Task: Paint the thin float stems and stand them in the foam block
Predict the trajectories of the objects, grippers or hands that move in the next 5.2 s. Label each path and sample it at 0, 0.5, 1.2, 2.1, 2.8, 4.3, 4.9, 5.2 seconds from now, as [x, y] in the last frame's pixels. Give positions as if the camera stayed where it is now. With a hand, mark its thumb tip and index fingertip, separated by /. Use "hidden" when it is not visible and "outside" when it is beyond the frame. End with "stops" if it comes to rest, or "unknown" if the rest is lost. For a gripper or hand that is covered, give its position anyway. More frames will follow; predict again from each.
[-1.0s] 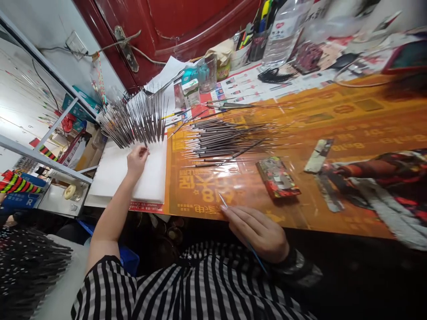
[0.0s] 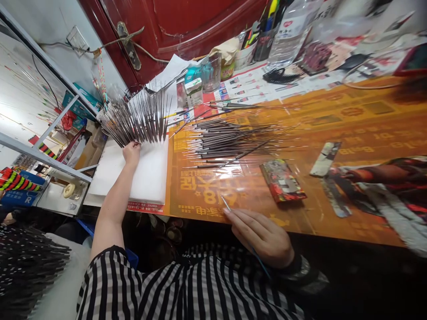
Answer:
thin blue-handled paintbrush: [247, 238] [244, 225] [281, 239] [335, 196] [385, 227] [341, 232] [307, 222] [307, 221]
thin dark fishing float: hidden hidden [213, 159] [228, 171] [231, 171] stops
left hand: [139, 145]/[140, 145] [141, 140]/[141, 143] [189, 160]/[191, 161] [206, 175]/[212, 172] [210, 175]/[215, 172] stops
right hand: [231, 222]/[224, 213] [233, 219]/[225, 207] [259, 221]/[258, 208] [325, 188]/[333, 160] [352, 206]/[357, 183] [317, 214]/[324, 196] [290, 207]/[291, 192] [292, 207]/[292, 191]

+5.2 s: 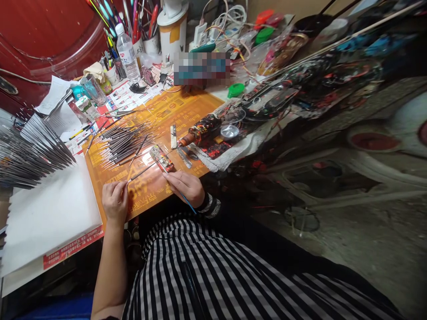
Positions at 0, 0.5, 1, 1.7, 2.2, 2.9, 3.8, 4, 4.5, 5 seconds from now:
thin blue-handled paintbrush: [177, 189] [177, 188] [177, 189] [177, 189] [175, 199] [155, 210] stops
right hand: [171, 183]/[163, 176] [170, 183]/[161, 176] [170, 182]/[164, 175] [169, 183]/[162, 175] [165, 192]/[158, 185] [151, 204]/[138, 200] stops

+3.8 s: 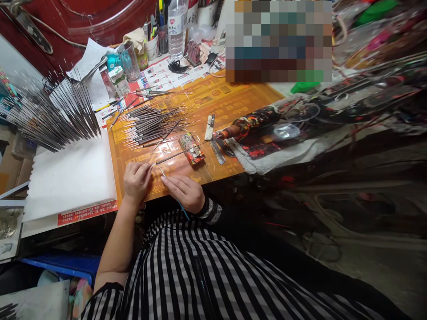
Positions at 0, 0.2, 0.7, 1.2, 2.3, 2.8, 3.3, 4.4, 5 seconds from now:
thin blue-handled paintbrush: [175, 194] [175, 194] [175, 194] [175, 195] [174, 194] [180, 201] [180, 206] [181, 203] [215, 192]
thin dark fishing float: [164, 160] [164, 160] [164, 160] [164, 160] [164, 161] [160, 160] [97, 145] [95, 131] hidden
left hand: [151, 168]/[152, 167] [151, 168]/[152, 167] [151, 167]/[152, 167] [151, 168]/[152, 167] [151, 168]/[152, 166] [146, 168]/[147, 168] [97, 159]/[99, 160] [101, 149]/[101, 152] [146, 147]/[147, 146]
right hand: [170, 188]/[160, 180] [169, 189]/[160, 180] [170, 189]/[159, 181] [169, 189]/[159, 180] [169, 189]/[160, 180] [172, 194]/[163, 187] [172, 196]/[164, 191] [171, 195]/[161, 191] [199, 183]/[196, 171]

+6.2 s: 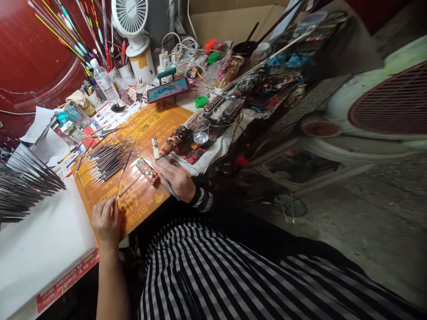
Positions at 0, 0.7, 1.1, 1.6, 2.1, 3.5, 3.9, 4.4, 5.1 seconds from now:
thin blue-handled paintbrush: [165, 180] [192, 179] [253, 163] [281, 142] [233, 125] [258, 123] [221, 168] [182, 182] [181, 182]
right hand: [161, 176]/[150, 163] [184, 176]/[173, 166] [233, 152]/[220, 146] [254, 133]/[237, 133] [212, 126]/[207, 134] [231, 122]/[223, 130] [205, 161]/[195, 158] [174, 179]/[167, 170] [174, 179]/[166, 171]

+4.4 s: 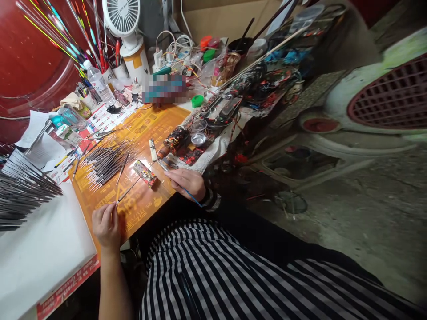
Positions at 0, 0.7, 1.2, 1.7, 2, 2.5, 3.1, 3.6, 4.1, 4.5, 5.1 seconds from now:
thin blue-handled paintbrush: [180, 186] [179, 185] [165, 205] [164, 204] [164, 203] [164, 204] [166, 207] [150, 230] stops
right hand: [172, 182]/[164, 174] [172, 182]/[163, 175] [158, 200]/[149, 195] [157, 198]/[147, 193] [158, 199]/[147, 195] [157, 199]/[148, 195] [158, 202]/[148, 198] [143, 225]/[130, 223] stops

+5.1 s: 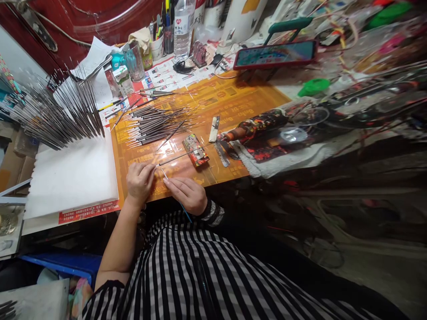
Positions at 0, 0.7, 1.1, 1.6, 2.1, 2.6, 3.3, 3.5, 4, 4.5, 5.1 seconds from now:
thin blue-handled paintbrush: [177, 196] [178, 196] [185, 205] [183, 207] [183, 205] [183, 205] [184, 207] [183, 205] [205, 203] [227, 191] [223, 158]
thin dark fishing float: [167, 161] [168, 161] [158, 161] [95, 131] [98, 128] [99, 127] [98, 129] hidden hidden hidden hidden
thin dark fishing float: [172, 134] [172, 134] [172, 134] [172, 134] [172, 134] [172, 134] [172, 134] [172, 134] [165, 138] [164, 140] [164, 156]
left hand: [155, 168]/[155, 167] [154, 169]/[155, 167] [143, 169]/[145, 167] [99, 146]/[99, 148] [101, 145]/[103, 146] [100, 144]/[102, 145] [100, 146]/[102, 147] [118, 154]/[119, 156] [151, 150]/[152, 151] [151, 147]/[151, 150] [147, 165]/[148, 165]
right hand: [173, 190]/[162, 183] [171, 191]/[162, 183] [175, 197]/[166, 192] [174, 197]/[165, 192] [174, 197]/[164, 192] [174, 197]/[165, 191] [174, 197]/[165, 192] [174, 196]/[165, 192] [191, 193]/[186, 184] [211, 181]/[210, 170] [218, 157]/[217, 139]

